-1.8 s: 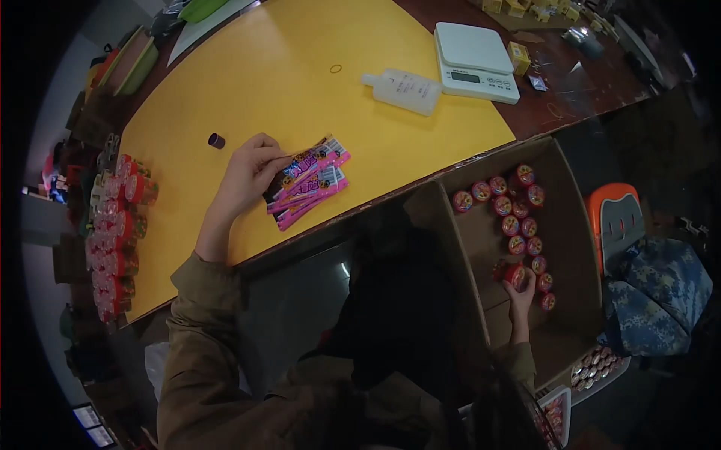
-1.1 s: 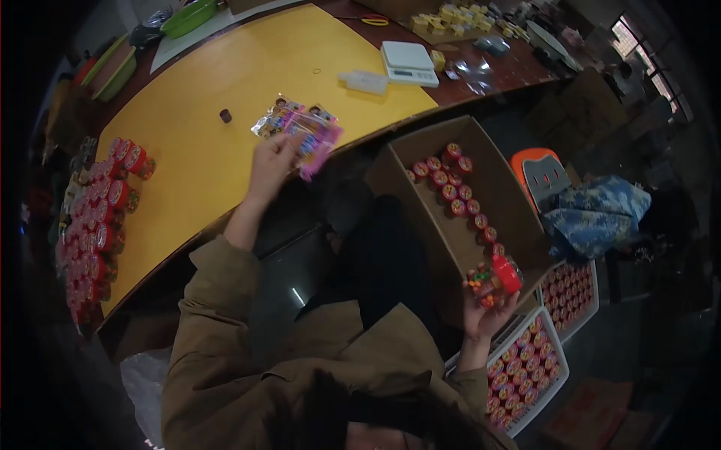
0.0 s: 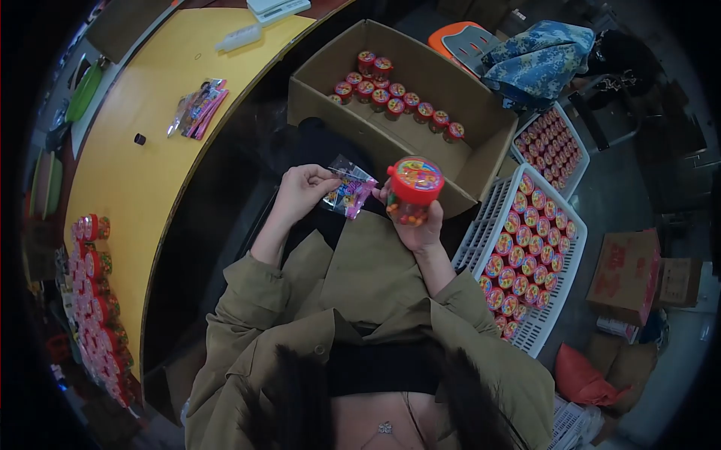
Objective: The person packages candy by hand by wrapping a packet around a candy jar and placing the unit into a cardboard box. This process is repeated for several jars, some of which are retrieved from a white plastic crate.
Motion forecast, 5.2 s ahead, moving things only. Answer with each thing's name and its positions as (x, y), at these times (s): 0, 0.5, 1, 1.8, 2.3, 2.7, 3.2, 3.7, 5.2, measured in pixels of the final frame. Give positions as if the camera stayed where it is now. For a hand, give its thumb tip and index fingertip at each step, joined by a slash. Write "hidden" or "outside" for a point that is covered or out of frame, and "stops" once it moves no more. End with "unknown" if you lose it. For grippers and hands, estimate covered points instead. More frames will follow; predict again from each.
red-lidded candy jar: (412, 190) (392, 193) (399, 225) (393, 232) (400, 223) (410, 220) (402, 240) (409, 218) hidden
pink printed plastic sleeve: (349, 187) (339, 194) (356, 194) (366, 208) (378, 197) (378, 192) (385, 204) (410, 204) hidden
left hand: (337, 182)/(333, 180) (324, 180)/(320, 178) (336, 168)/(355, 174) (359, 236)/(368, 207) (357, 206)/(349, 181) (367, 227)/(371, 163) (376, 250)/(394, 176) (410, 250)/(407, 193) (231, 161)/(220, 151)
right hand: (436, 202)/(399, 168) (411, 204)/(394, 167) (401, 261)/(405, 188) (382, 262)/(395, 194) (383, 251)/(404, 188) (388, 249)/(413, 185) (411, 260)/(401, 198) (452, 252)/(408, 209) (476, 312)/(477, 308)

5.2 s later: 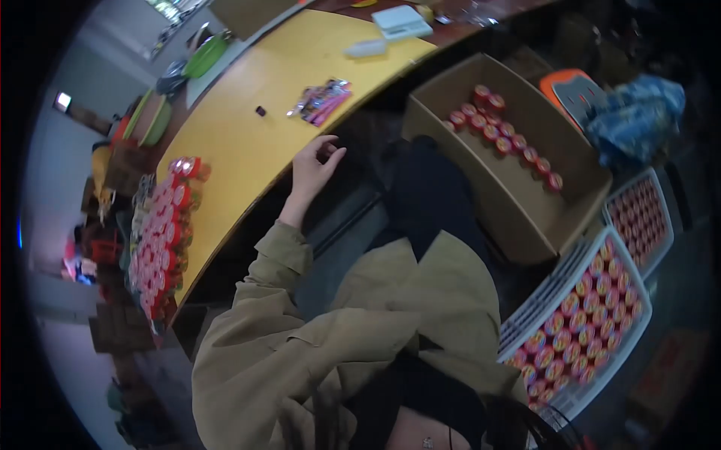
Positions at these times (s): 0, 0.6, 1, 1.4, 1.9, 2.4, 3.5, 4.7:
red-lidded candy jar: (448, 126) (448, 126) (448, 126) (448, 126) (448, 126) (448, 126) (493, 121) (483, 254)
pink printed plastic sleeve: hidden hidden (304, 102) (304, 102) (304, 102) (304, 102) (291, 101) (447, 206)
left hand: (342, 151)/(334, 140) (290, 97)/(285, 94) (258, 112)/(253, 110) (255, 113)/(250, 112) (257, 111)/(252, 115) (260, 120)/(257, 121) (280, 112)/(279, 113) (428, 216)/(422, 212)
right hand: (520, 366)/(522, 363) (531, 301)/(540, 298) (539, 284)/(551, 279) (535, 274)/(552, 270) (523, 256)/(539, 250) (502, 167)/(509, 164) (486, 128)/(500, 118) (493, 297)/(484, 213)

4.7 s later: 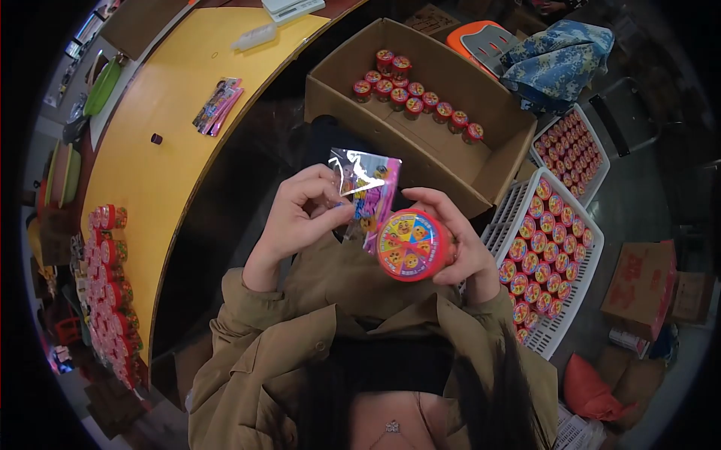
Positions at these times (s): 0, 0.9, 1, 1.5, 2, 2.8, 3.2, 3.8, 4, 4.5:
red-lidded candy jar: (416, 244) (411, 229) (414, 232) (409, 255) (396, 248) (413, 239) (424, 245) (536, 327) (533, 321) hidden
pink printed plastic sleeve: (365, 195) (373, 202) (381, 192) (378, 217) (378, 230) (431, 258) hidden hidden hidden hidden
left hand: (347, 212)/(339, 209) (366, 238)/(368, 189) (377, 237)/(359, 142) (371, 269)/(418, 201) (361, 286)/(413, 220) (414, 260)/(415, 203) (422, 261)/(429, 212) (242, 104)/(233, 79) (217, 98)/(199, 89) (221, 102)/(203, 102)
right hand: (439, 283)/(408, 194) (397, 262)/(411, 195) (402, 265)/(420, 193) (415, 286)/(406, 209) (397, 288)/(397, 207) (459, 255)/(425, 217) (443, 252)/(435, 224) (535, 332)/(533, 331) (534, 326)/(532, 322) (533, 198)/(547, 195)

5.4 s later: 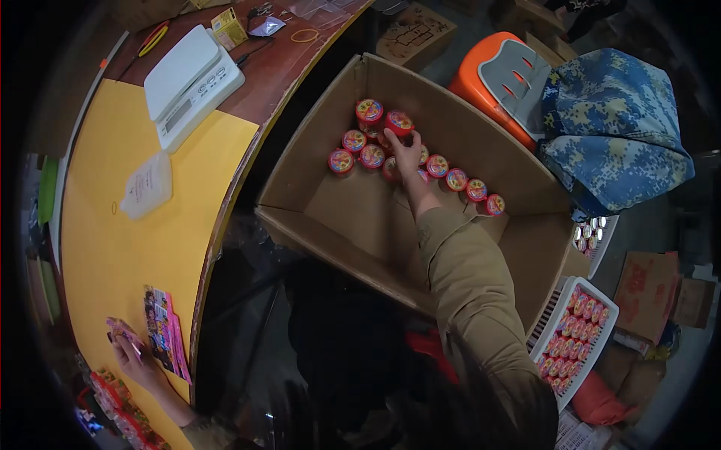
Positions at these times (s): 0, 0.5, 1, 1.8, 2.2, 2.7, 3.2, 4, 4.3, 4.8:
red-lidded candy jar: (397, 127) (470, 248) outside outside outside outside outside outside (550, 433) (552, 396)
pink printed plastic sleeve: (127, 340) (226, 394) outside outside outside outside outside hidden hidden hidden
left hand: (121, 337)/(119, 324) (209, 405)/(212, 397) outside outside outside outside outside outside (317, 429)/(281, 422) (145, 299)/(128, 274)
right hand: (386, 130)/(408, 125) (499, 247)/(459, 209) outside outside outside outside outside outside (555, 434)/(553, 420) (555, 401)/(551, 394)

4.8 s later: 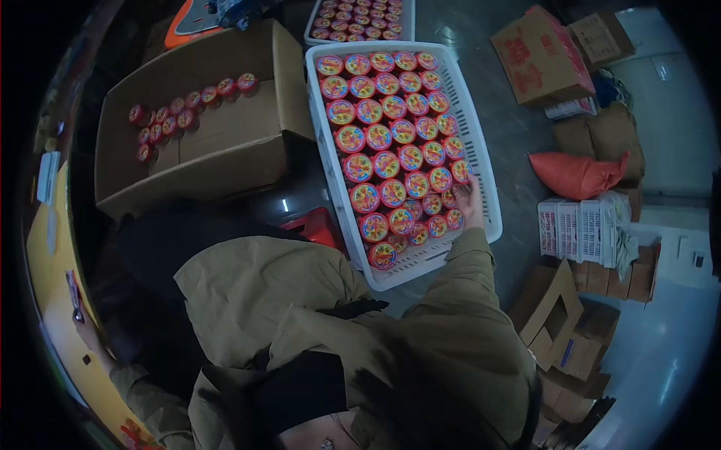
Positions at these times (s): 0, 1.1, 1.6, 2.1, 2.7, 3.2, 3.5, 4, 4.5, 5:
red-lidded candy jar: (247, 83) (246, 82) (251, 81) (109, 221) (134, 245) (129, 302) (139, 318) (132, 311) (124, 317) (136, 332)
pink printed plastic sleeve: hidden (81, 317) (77, 318) (78, 325) (138, 274) (131, 310) (129, 302) (136, 299) (136, 290) (141, 307)
left hand: (78, 303)/(73, 305) (82, 315)/(76, 315) (78, 322)/(79, 324) (76, 330)/(81, 332) (137, 283)/(137, 294) (124, 315)/(126, 306) (123, 312)/(126, 296) (152, 323)/(139, 303) (149, 335)/(121, 242) (172, 350)/(135, 257)
right hand: (470, 173)/(464, 173) (245, 91)/(260, 70) (254, 82)/(266, 66) (159, 195)/(131, 191) (160, 245)/(150, 202) (193, 300)/(150, 230) (203, 313)/(148, 257) (183, 302)/(131, 259) (182, 328)/(141, 250) (179, 344)/(155, 251)

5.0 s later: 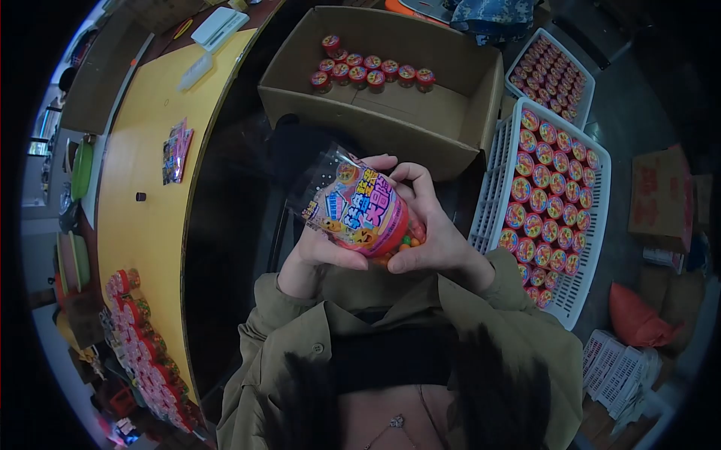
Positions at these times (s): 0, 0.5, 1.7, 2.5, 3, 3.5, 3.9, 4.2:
red-lidded candy jar: (389, 226) (386, 224) (384, 215) (390, 220) (372, 210) (380, 196) (366, 177) (363, 171)
pink printed plastic sleeve: (351, 204) (366, 196) (355, 185) (356, 191) (358, 189) (382, 212) (375, 192) (372, 186)
left hand: (367, 264)/(381, 160) (362, 223)/(369, 154) (339, 171)/(332, 183) (356, 222)/(371, 155) (343, 205)/(381, 164) (382, 237)/(394, 177) (388, 221)/(396, 186) (373, 185)/(380, 170)
right hand: (393, 263)/(392, 170) (429, 223)/(391, 174) (421, 178)/(368, 193) (426, 169)/(358, 194) (429, 182)/(368, 181) (382, 227)/(407, 162) (371, 219)/(368, 160) (363, 204)/(373, 156)

